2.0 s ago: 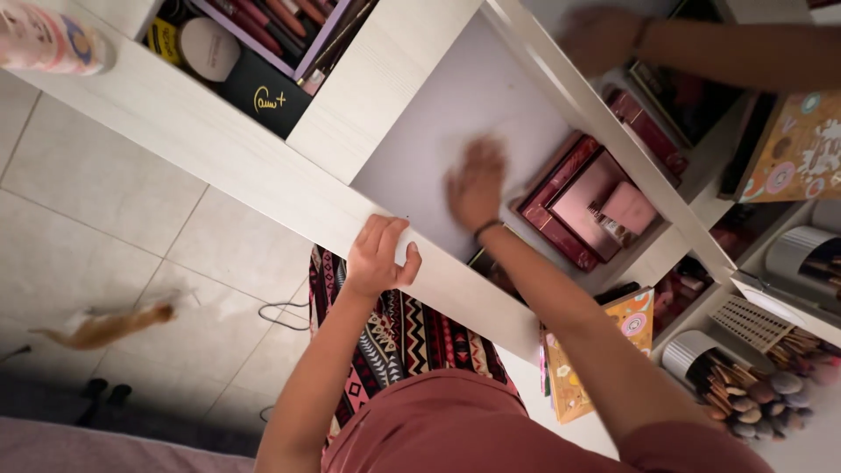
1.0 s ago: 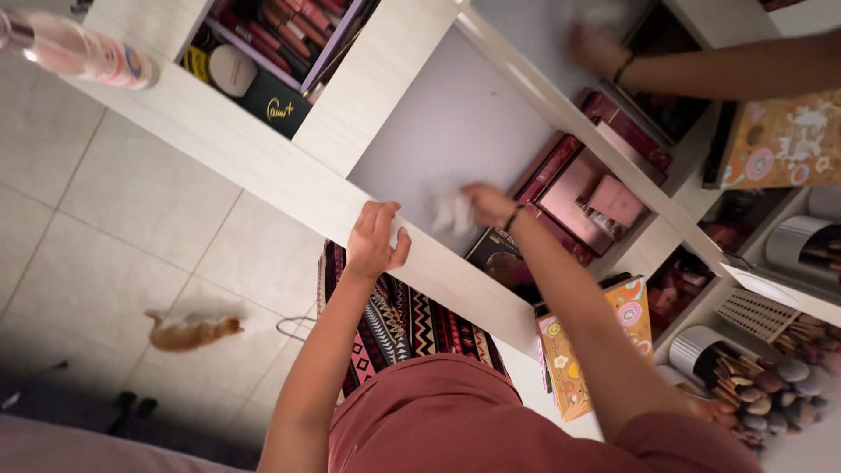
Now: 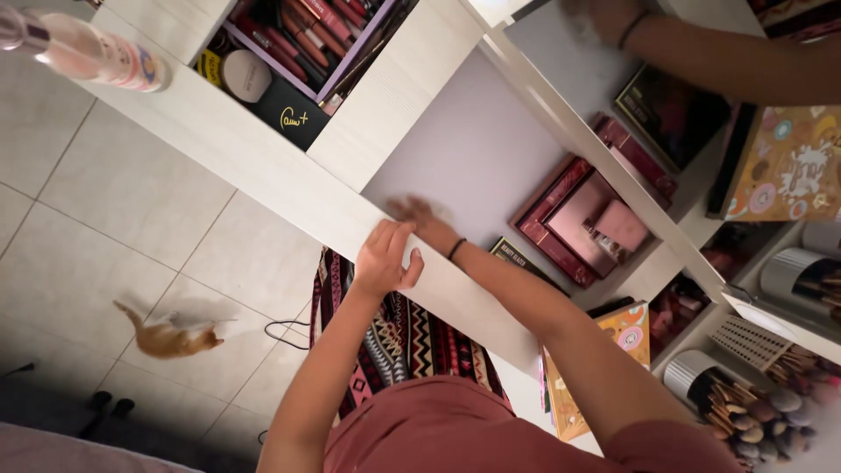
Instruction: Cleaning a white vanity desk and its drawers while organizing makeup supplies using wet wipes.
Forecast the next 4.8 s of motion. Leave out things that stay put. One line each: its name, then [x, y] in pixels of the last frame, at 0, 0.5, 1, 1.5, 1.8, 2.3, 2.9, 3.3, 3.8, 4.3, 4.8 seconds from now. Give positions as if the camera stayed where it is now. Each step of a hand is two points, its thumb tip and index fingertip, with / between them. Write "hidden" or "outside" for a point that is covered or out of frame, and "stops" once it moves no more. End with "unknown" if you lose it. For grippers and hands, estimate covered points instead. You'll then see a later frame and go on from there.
white wet wipe: [414, 206] [471, 220] [281, 378] [214, 399] [266, 416] [397, 344] [451, 212] [447, 130] [539, 139] [449, 239] [500, 153]
left hand: [413, 247]/[412, 226] [382, 255]/[391, 243] [224, 453]/[238, 433] [210, 402]/[210, 393] [230, 456]/[225, 442] [380, 398]/[361, 322] [454, 197]/[458, 178] [451, 150]/[475, 154] [537, 180]/[561, 163] [431, 266]/[452, 273] [504, 184]/[529, 159]
right hand: [402, 227]/[384, 205] [484, 218]/[470, 213] [285, 398]/[272, 373] [253, 423]/[243, 394] [262, 456]/[214, 451] [451, 338]/[442, 314] [486, 226]/[487, 226] [540, 280]/[551, 273] [531, 311]/[542, 314] [527, 313]/[539, 313] [521, 313]/[533, 314]

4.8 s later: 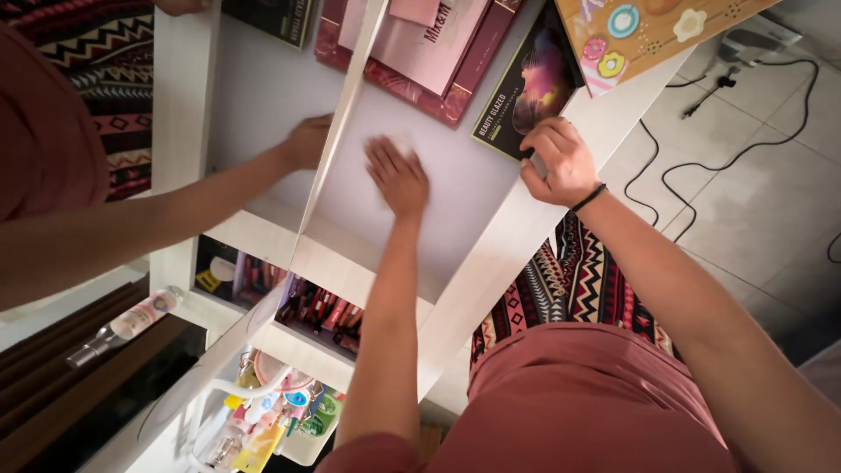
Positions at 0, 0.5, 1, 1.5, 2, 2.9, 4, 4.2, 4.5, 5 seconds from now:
white wet wipe: [390, 151] [406, 124] [472, 210] [382, 224] [421, 242] [425, 223] [425, 223] [515, 263] [495, 210] [542, 302]
wide white drawer with lilac bottom: [434, 138] [434, 138] [434, 138] [434, 138] [434, 138] [435, 109] [587, 205] [567, 209] stops
left hand: [411, 154]/[381, 137] [436, 113]/[405, 92] [479, 227]/[494, 202] [388, 200]/[363, 223] [439, 244]/[442, 241] [485, 284]/[491, 241] [563, 347]/[567, 305] [567, 373]/[557, 330] [572, 339]/[562, 335] [575, 337]/[563, 334]
right hand: [529, 159]/[527, 149] [524, 169]/[521, 152] [519, 167]/[515, 150] [532, 164]/[527, 149] [468, 205]/[457, 200] [628, 83]/[608, 83] [668, 289]/[658, 278] [528, 312]/[502, 304] [475, 254]/[470, 245] [548, 331]/[537, 341]

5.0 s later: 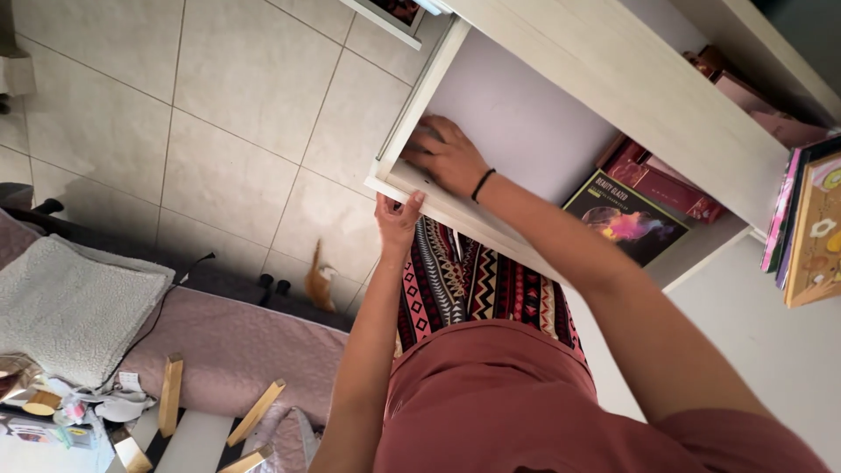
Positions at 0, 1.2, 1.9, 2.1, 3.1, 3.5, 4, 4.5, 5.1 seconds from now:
white wet wipe: [418, 142] [409, 199] [350, 193] [388, 196] [492, 71] [454, 96] [491, 185] [528, 148] [490, 197]
left hand: [420, 192]/[401, 175] [351, 215]/[365, 198] [293, 218]/[309, 203] [350, 214]/[341, 211] [413, 180]/[410, 174] [415, 178]/[416, 176] [415, 175]/[412, 168] [410, 176]/[412, 173] [408, 172]/[403, 163]
right hand: [422, 160]/[402, 147] [379, 234]/[372, 223] [336, 201]/[316, 218] [373, 226]/[360, 212] [459, 98]/[488, 52] [450, 122]/[440, 92] [496, 210]/[481, 198] [542, 195]/[533, 152] [498, 215]/[497, 204]

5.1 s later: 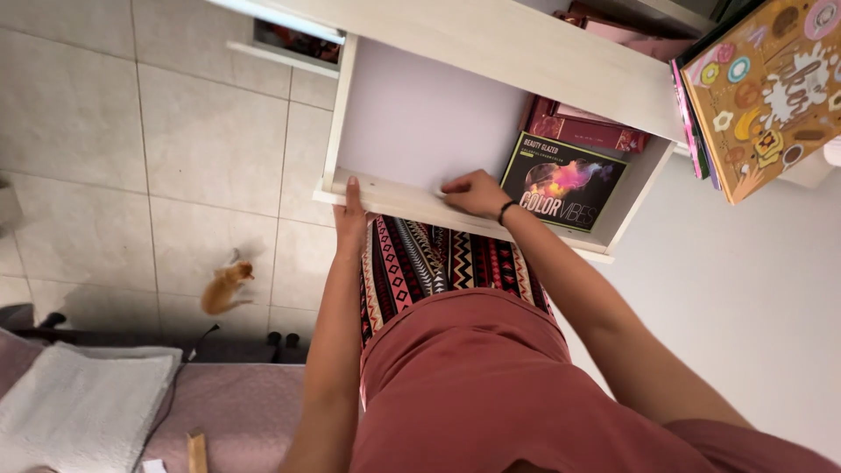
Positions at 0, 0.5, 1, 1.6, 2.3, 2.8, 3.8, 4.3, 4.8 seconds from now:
white wet wipe: [443, 189] [327, 253] [279, 240] [428, 137] outside [475, 168] [348, 167] [416, 216] [298, 231]
left hand: [352, 180]/[351, 177] [303, 237]/[322, 231] [249, 244]/[256, 247] [426, 189]/[425, 167] [504, 50]/[516, 3] [479, 180]/[491, 159] [377, 155]/[368, 160] [383, 227]/[408, 185] [302, 264]/[290, 250]
right hand: [447, 199]/[444, 190] [325, 226]/[307, 236] [364, 267]/[357, 237] [496, 252]/[493, 230] [516, 238]/[505, 237] [511, 233]/[503, 228] [509, 243]/[489, 250] [442, 204]/[432, 195] [321, 245]/[311, 241]

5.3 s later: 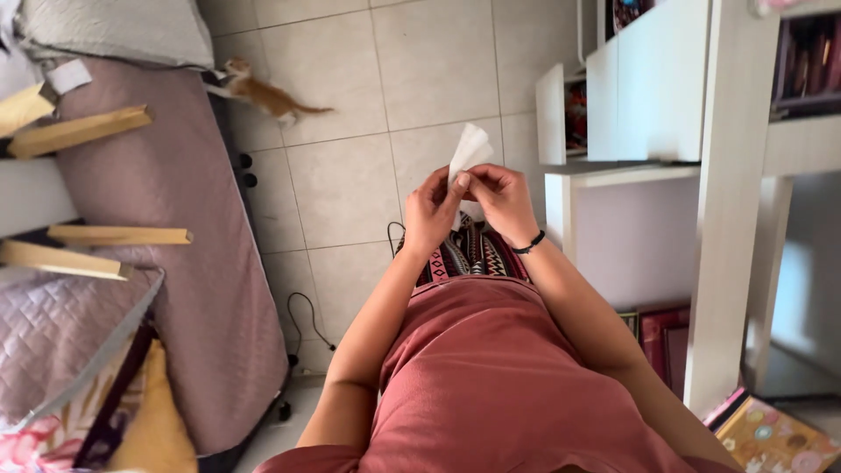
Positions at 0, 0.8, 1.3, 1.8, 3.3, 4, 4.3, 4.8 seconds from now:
white wet wipe: [468, 155] [461, 172] [507, 181] [635, 295] [583, 201] [584, 275] [636, 258] [585, 258]
left hand: [461, 178]/[455, 169] [420, 157]/[446, 151] [494, 180]/[507, 164] [563, 221]/[555, 184] [566, 194]/[541, 198] [563, 191]/[539, 203] [562, 190]/[539, 200] [566, 190]/[536, 195]
right hand: [470, 172]/[464, 174] [485, 153]/[468, 139] [565, 189]/[595, 173] [637, 292]/[623, 284] [576, 213]/[574, 196] [576, 296]/[575, 274] [607, 260]/[633, 250] [601, 267]/[594, 253]

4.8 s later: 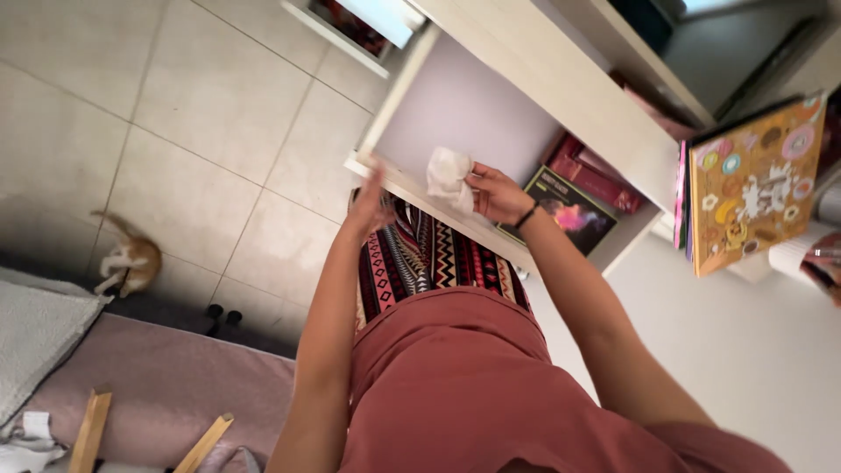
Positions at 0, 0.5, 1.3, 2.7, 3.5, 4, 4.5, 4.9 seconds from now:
white wet wipe: [449, 179] [128, 231] [497, 173] [546, 45] [524, 92] [478, 201] [386, 154] [389, 191]
left hand: [363, 161]/[367, 167] [189, 227]/[181, 231] [432, 192]/[421, 157] [401, 178]/[394, 176] [402, 171]/[395, 167] [401, 176]/[396, 171] [399, 178]/[397, 172] [320, 185]/[371, 177]
right hand: [468, 174]/[453, 166] [382, 210]/[387, 172] [504, 184]/[515, 183] [493, 83]/[496, 74] [457, 172]/[434, 163] [493, 220]/[469, 200] [391, 159]/[378, 142] [405, 185]/[386, 170]

